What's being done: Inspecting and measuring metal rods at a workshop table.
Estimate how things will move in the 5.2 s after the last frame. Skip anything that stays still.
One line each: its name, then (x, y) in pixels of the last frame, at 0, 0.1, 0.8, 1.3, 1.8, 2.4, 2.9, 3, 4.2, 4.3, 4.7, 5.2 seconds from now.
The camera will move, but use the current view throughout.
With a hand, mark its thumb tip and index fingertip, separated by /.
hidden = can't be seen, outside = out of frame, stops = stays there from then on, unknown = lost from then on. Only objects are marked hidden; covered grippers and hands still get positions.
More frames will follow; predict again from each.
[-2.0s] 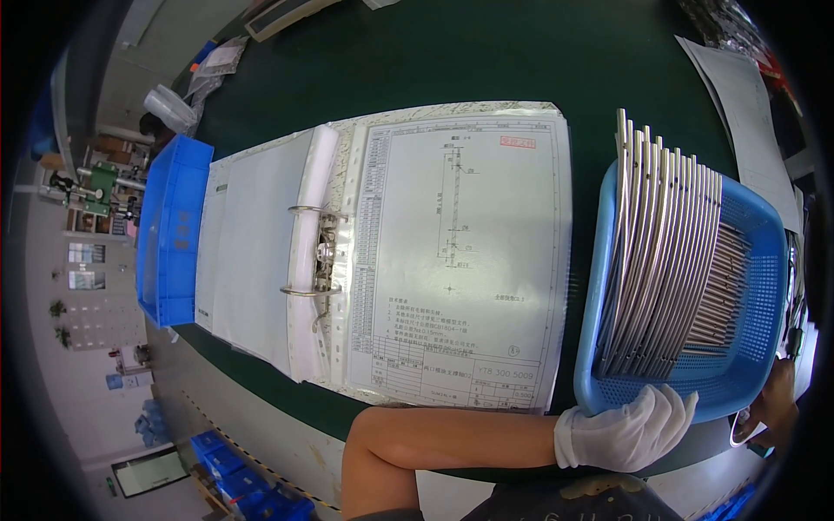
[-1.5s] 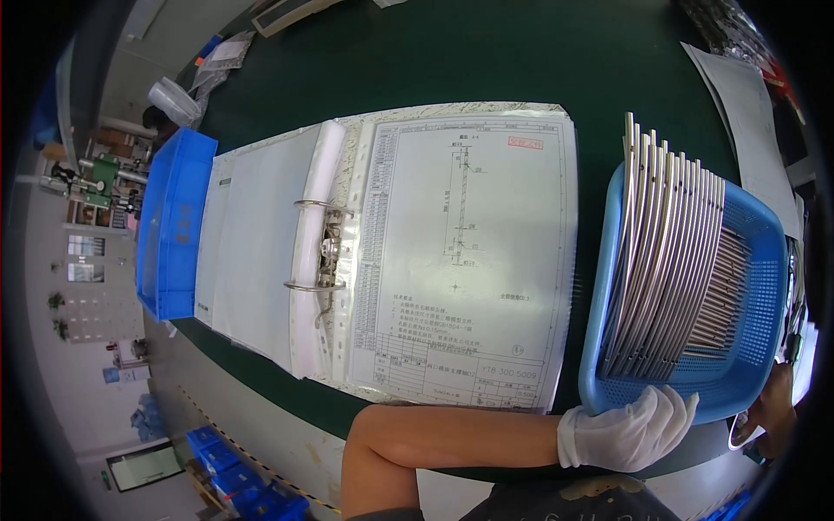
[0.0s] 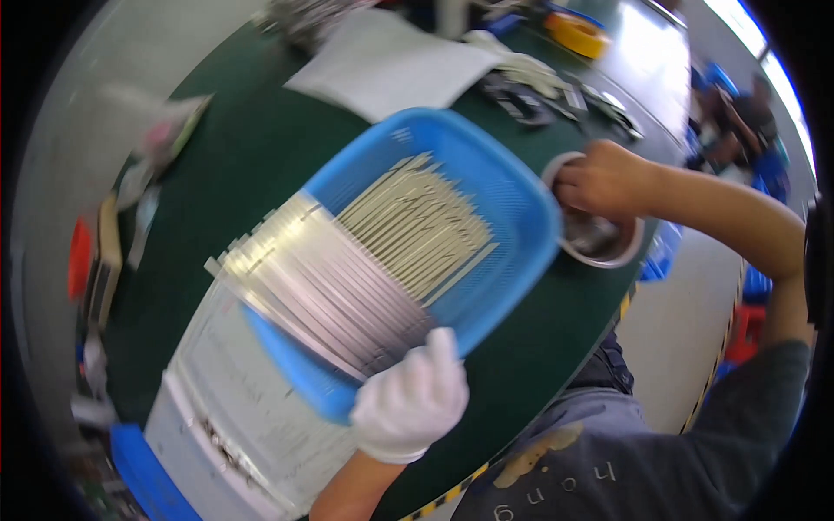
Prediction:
thin metal gauge pin: hidden hidden hidden hidden hidden hidden hidden hidden (521, 239) (524, 246) (527, 253) (493, 182)
small clear plastic tube: hidden hidden hidden hidden (567, 212) (525, 222) (526, 214) (545, 219) (541, 208) (543, 215) (568, 232) (599, 198)
left hand: (437, 357)/(431, 332) (430, 360)/(416, 332) (452, 322)/(444, 295) (470, 205)/(469, 199) (473, 204)/(471, 201) (540, 226)/(532, 191) (555, 217)/(535, 252) (567, 230)/(545, 270) (547, 226)/(528, 238) (551, 233)/(535, 242) (552, 244)/(532, 239) (518, 209)/(511, 220)
right hand: (579, 206)/(580, 197) (589, 195)/(577, 178) (591, 200)/(589, 188) (595, 240)/(595, 223) (593, 224)/(584, 210) (551, 223)/(550, 199) (534, 196)/(542, 194) (560, 183)/(557, 187) (549, 199)/(540, 184) (548, 223)/(541, 207) (558, 251)/(551, 229) (611, 214)/(606, 183)

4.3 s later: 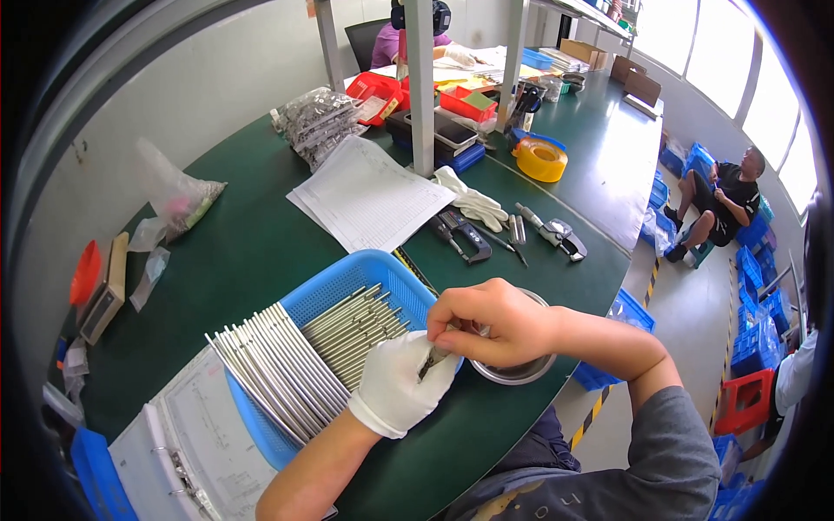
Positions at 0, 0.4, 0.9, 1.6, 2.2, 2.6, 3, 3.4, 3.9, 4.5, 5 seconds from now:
stainless steel bowl: (513, 352) (513, 352) (513, 352) (511, 188) (513, 171) (503, 177) stops
thin metal gauge pin: (429, 362) (433, 367) (416, 311) (417, 309) (423, 277) (364, 273) (345, 284) (344, 292) (346, 294) (293, 314) (293, 317)
small clear plastic tube: (447, 339) (461, 353) (510, 321) hidden hidden hidden hidden hidden hidden hidden hidden
left hand: (456, 353)/(447, 359) (460, 361)/(446, 357) (433, 333)/(432, 341) (416, 334)/(428, 328) (427, 307)/(434, 289) (380, 305)/(394, 304) (263, 309)/(269, 303) (276, 298)/(265, 303) (271, 311)/(261, 309) (276, 299)/(272, 302) (282, 296)/(280, 301)
right hand: (443, 346)/(439, 334) (452, 367)/(446, 350) (524, 333)/(516, 308) (543, 195)/(537, 200) (532, 166)/(534, 174) (364, 256)/(385, 292) (350, 259)/(362, 292) (347, 274)/(358, 304) (347, 277)/(361, 305) (299, 306)/(320, 304) (296, 313)/(317, 310)

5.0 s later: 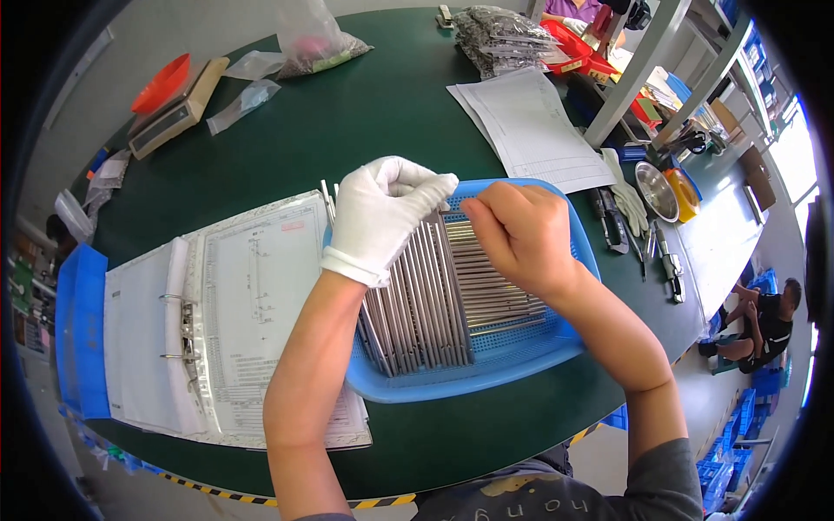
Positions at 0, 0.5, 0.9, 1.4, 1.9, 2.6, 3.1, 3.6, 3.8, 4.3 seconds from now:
thin metal gauge pin: (457, 211) (448, 209) (464, 200) (447, 246) (429, 293) (585, 154) (564, 164) (528, 176) (512, 190) (503, 203)
long steel rod: (457, 283) (459, 280) (475, 267) (383, 207) (373, 208) (437, 226) (463, 266) stops
pair of long steel rods: hidden hidden hidden hidden hidden hidden (435, 283) (399, 271) (424, 244) (455, 248)
left hand: (449, 181)/(437, 185) (460, 188)/(446, 188) (478, 210)/(473, 211) (359, 138)/(411, 142) (341, 139)/(387, 130) (423, 168)/(447, 183) (471, 264)/(440, 260) (394, 247)/(376, 255) (417, 197)/(432, 213) (456, 238)/(472, 225)
right hand: (464, 208)/(490, 217) (450, 218)/(482, 225) (477, 204)/(491, 203) (488, 260)/(509, 270) (448, 300)/(478, 301) (608, 165)/(596, 205) (580, 172)/(573, 204) (548, 184)/(551, 213) (528, 197)/(538, 225) (523, 215)/(535, 235)

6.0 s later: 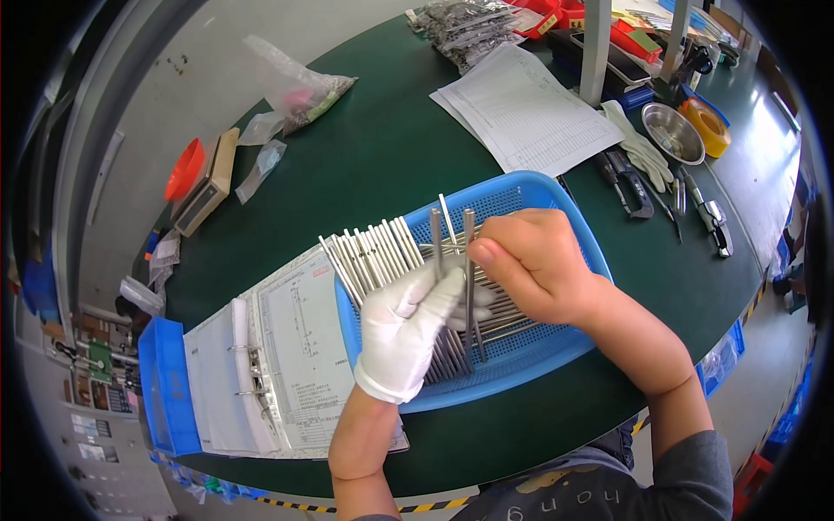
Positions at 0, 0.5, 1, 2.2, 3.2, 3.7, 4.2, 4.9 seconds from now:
thin metal gauge pin: (460, 249) (463, 236) (464, 232) (440, 333) (453, 335) (435, 342) (434, 354) (455, 330)
pair of long steel rods: (455, 287) (465, 287) (454, 280) (345, 279) (362, 284) (347, 287) (348, 291) (365, 282)
left hand: (454, 277)/(467, 259) (478, 291)/(488, 284) (468, 289)/(484, 286) (305, 232)/(322, 216) (317, 229)/(327, 204) (300, 240)/(313, 232) (308, 241)/(325, 230) (311, 232)/(334, 212)
right hand: (469, 250)/(493, 264) (468, 236)/(481, 264) (496, 231)/(501, 262) (462, 332)/(484, 327) (468, 332)/(494, 330) (453, 346)/(476, 338) (447, 351)/(473, 344) (465, 318)/(488, 317)

